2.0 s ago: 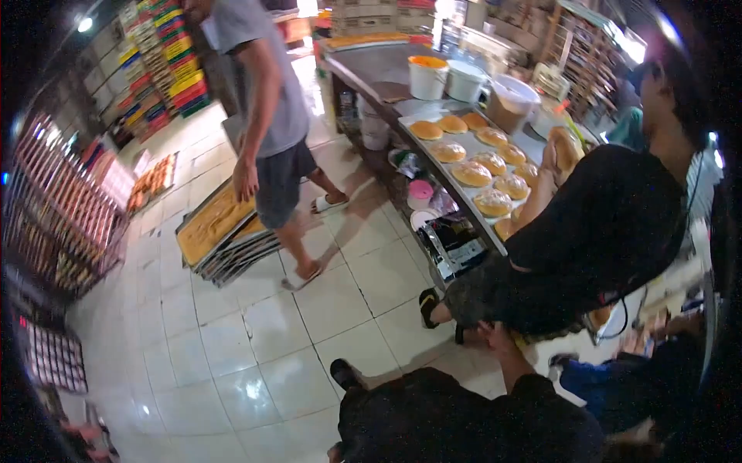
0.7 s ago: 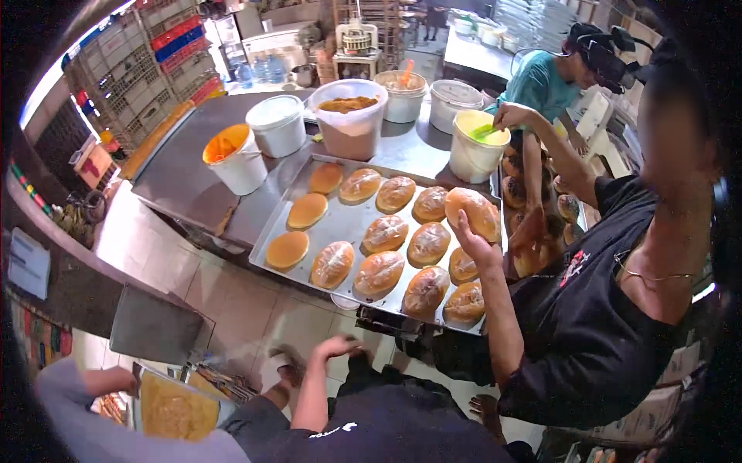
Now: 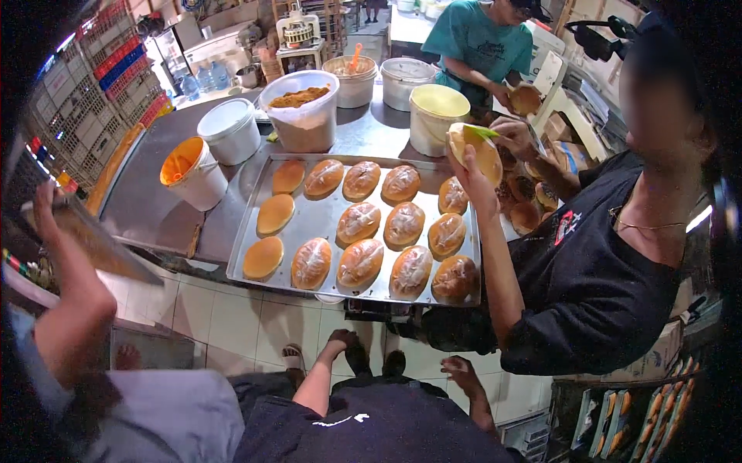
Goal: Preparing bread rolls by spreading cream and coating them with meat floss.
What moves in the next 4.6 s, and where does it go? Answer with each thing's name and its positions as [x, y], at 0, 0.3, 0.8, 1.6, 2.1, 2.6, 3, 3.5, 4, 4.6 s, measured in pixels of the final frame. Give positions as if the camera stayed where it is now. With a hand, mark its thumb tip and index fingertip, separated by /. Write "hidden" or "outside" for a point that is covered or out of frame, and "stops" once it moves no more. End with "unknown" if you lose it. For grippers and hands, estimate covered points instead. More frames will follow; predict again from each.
left hand: [349, 338]/[351, 337] [337, 350]/[337, 353] [325, 368]/[326, 371] [304, 370]/[305, 371] [303, 364]/[304, 367] [301, 375]/[302, 377] [302, 352]/[305, 352] [290, 376]/[292, 377] [265, 338]/[268, 340] [242, 245]/[235, 238]
right hand: [442, 365]/[440, 360] [440, 400]/[435, 379] outside outside [407, 460]/[400, 455] [441, 429]/[431, 427] [437, 398]/[433, 397] [426, 399]/[425, 399] [413, 406]/[413, 405] [425, 371]/[424, 367]

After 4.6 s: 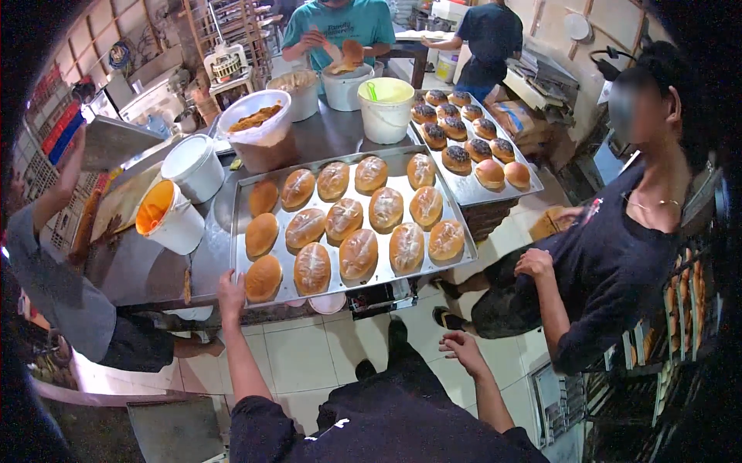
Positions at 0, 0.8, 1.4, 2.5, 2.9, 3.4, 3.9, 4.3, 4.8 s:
green spatula: [371, 91] [371, 91] [371, 91] [377, 103] [379, 107] [382, 99] [382, 97] [381, 95] [349, 146]
oval bread roll: [263, 198] [263, 198] [263, 198] [254, 193] [278, 226] [296, 217] [307, 212] [297, 224] [329, 181]
left hand: [241, 274]/[231, 271] [240, 282]/[238, 288] [222, 171]/[222, 173] [237, 192]/[241, 196] [254, 225]/[261, 228] [270, 216]/[281, 212] [276, 213]/[290, 204] [269, 227]/[281, 217] [304, 182]/[316, 176]
right hand: [448, 341]/[446, 338] [425, 160]/[421, 160] [435, 164]/[433, 166] [390, 110]/[389, 109] [389, 97]/[388, 97] [393, 98]/[395, 101] [385, 112]/[387, 110] [393, 95]/[396, 99] [366, 154]/[363, 161]

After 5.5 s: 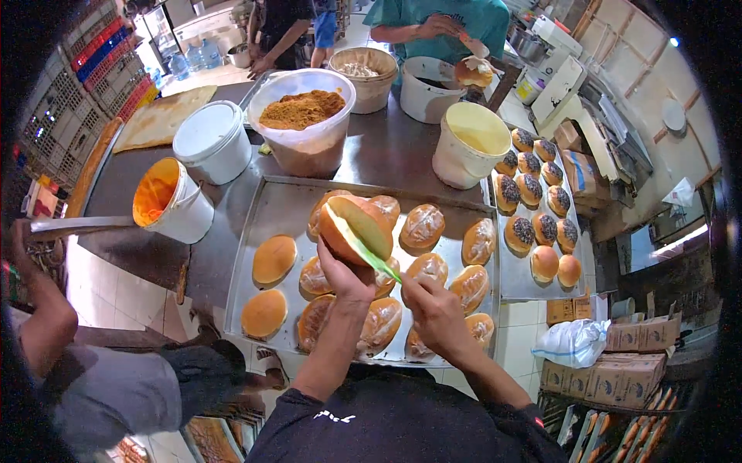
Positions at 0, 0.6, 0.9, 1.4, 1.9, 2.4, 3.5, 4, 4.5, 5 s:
green spatula: [366, 252] [479, 137] [473, 137] [463, 139] [435, 225] [404, 304] [424, 244] [391, 306] [381, 277] [367, 266]
oval bread roll: [354, 230] [318, 256] [314, 281] [331, 279] [372, 254] [362, 257] [375, 279] [370, 256] [351, 258] [331, 256]
left hand: [319, 234]/[335, 216] [290, 254]/[316, 234] [289, 272]/[318, 245] [300, 273]/[330, 245] [335, 243]/[377, 228] [323, 248]/[368, 228] [334, 259]/[389, 244] [331, 242]/[384, 231] [314, 242]/[360, 228] [299, 244]/[336, 230]
right hand: [417, 295]/[408, 273] [491, 139]/[491, 136] [464, 143]/[462, 141] [471, 136]/[475, 137] [477, 244]/[471, 238] [453, 329]/[435, 310] [476, 267]/[464, 251] [454, 320]/[431, 310] [437, 285]/[433, 282] [429, 293]/[416, 279]

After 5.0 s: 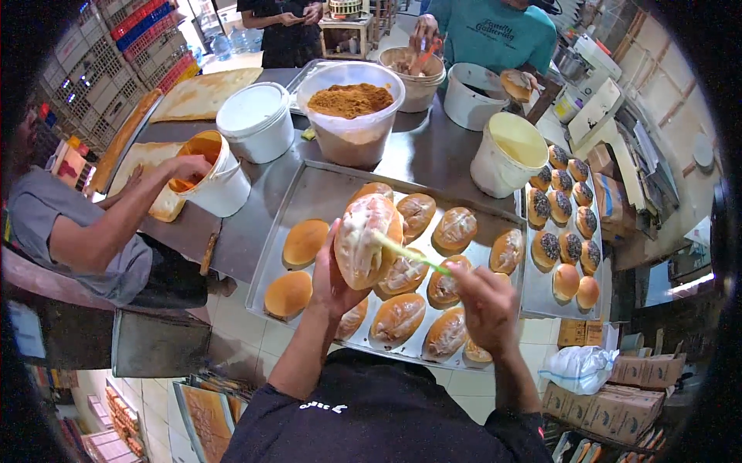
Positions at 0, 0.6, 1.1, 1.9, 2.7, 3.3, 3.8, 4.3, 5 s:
green spatula: [406, 251] [521, 254] [509, 270] [544, 293] [551, 313] [492, 252] [355, 208] [407, 190] [503, 149]
oval bread roll: [368, 241] [301, 183] [328, 193] stops
oval bread roll: [305, 242] [305, 242] [305, 242] [305, 242] [305, 242] [308, 244] [311, 266] [359, 267] [341, 286]
left hand: [340, 223]/[378, 215] [285, 177]/[303, 169] [317, 178]/[322, 181] [431, 119]/[437, 120] [426, 138]/[418, 128] [319, 236]/[310, 235] [290, 263]/[312, 251] [324, 256]/[351, 245] [307, 291]/[326, 273]
right hand: [461, 286]/[451, 269] [521, 304]/[523, 288] [515, 312]/[512, 301] [544, 329]/[541, 320] [546, 346]/[543, 341] [496, 296]/[493, 290] [333, 265]/[358, 233] [413, 232]/[419, 217] [516, 150]/[517, 152]

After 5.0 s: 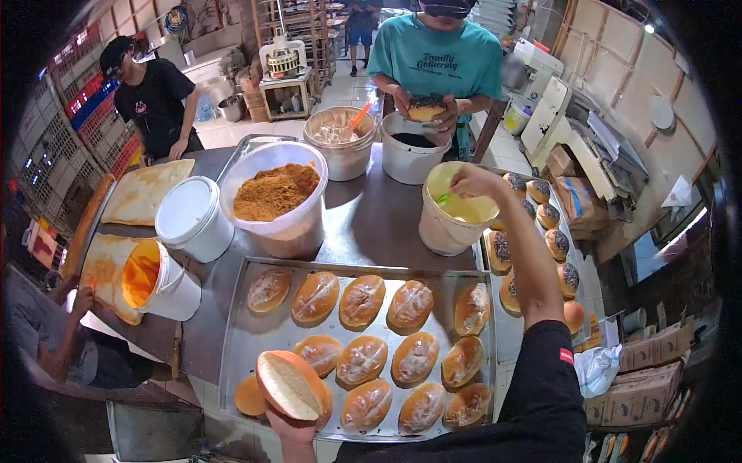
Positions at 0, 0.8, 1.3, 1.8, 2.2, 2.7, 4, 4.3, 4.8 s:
green spatula: [444, 199] [304, 349] [499, 202] [424, 198] [420, 262] [312, 402] [306, 365] [292, 367] [297, 415]
oval bread roll: [292, 385] [296, 345] [280, 346] [279, 381] [310, 356] [277, 365] [265, 408] [271, 395] [272, 372]
left hand: [264, 390]/[280, 370] [271, 342]/[293, 316] [244, 346]/[276, 316] [245, 381]/[267, 352] [272, 347]/[309, 324] [248, 355]/[290, 334] [229, 387]/[286, 367] [232, 371]/[279, 355] [237, 361]/[291, 340]
right hand: [458, 196]/[459, 197] [355, 395]/[338, 368] [526, 233]/[521, 230] [434, 195]/[436, 196] [469, 282]/[462, 278] [376, 423]/[345, 416] [361, 370]/[369, 375] [368, 384]/[328, 370] [366, 424]/[320, 424]

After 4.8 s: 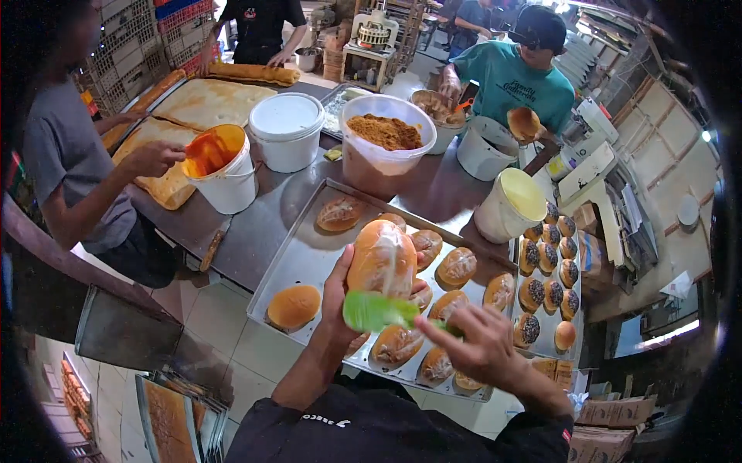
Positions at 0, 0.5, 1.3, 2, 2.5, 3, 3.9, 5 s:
green spatula: [388, 313] [390, 320] [428, 249] [473, 322] [387, 283] [455, 244] [521, 191] [544, 198]
oval bread roll: [381, 265] [374, 268] [340, 287] [312, 258] stops
oval bread roll: [293, 306] [293, 306] [293, 306] [293, 306] [301, 301] [424, 285] [405, 281] [398, 261]
left hand: [353, 246]/[406, 242] [344, 243]/[395, 237] [315, 260]/[366, 249] [292, 240]/[287, 246] [307, 300]/[295, 289] [380, 264]/[405, 265] [368, 271]/[389, 256] [348, 253]/[375, 234]
right hand: [446, 333]/[418, 319] [451, 336]/[436, 321] [462, 273]/[457, 280] [487, 351]/[480, 353] [396, 323]/[399, 316] [437, 287]/[451, 268] [537, 201]/[536, 207] [559, 214]/[559, 211]

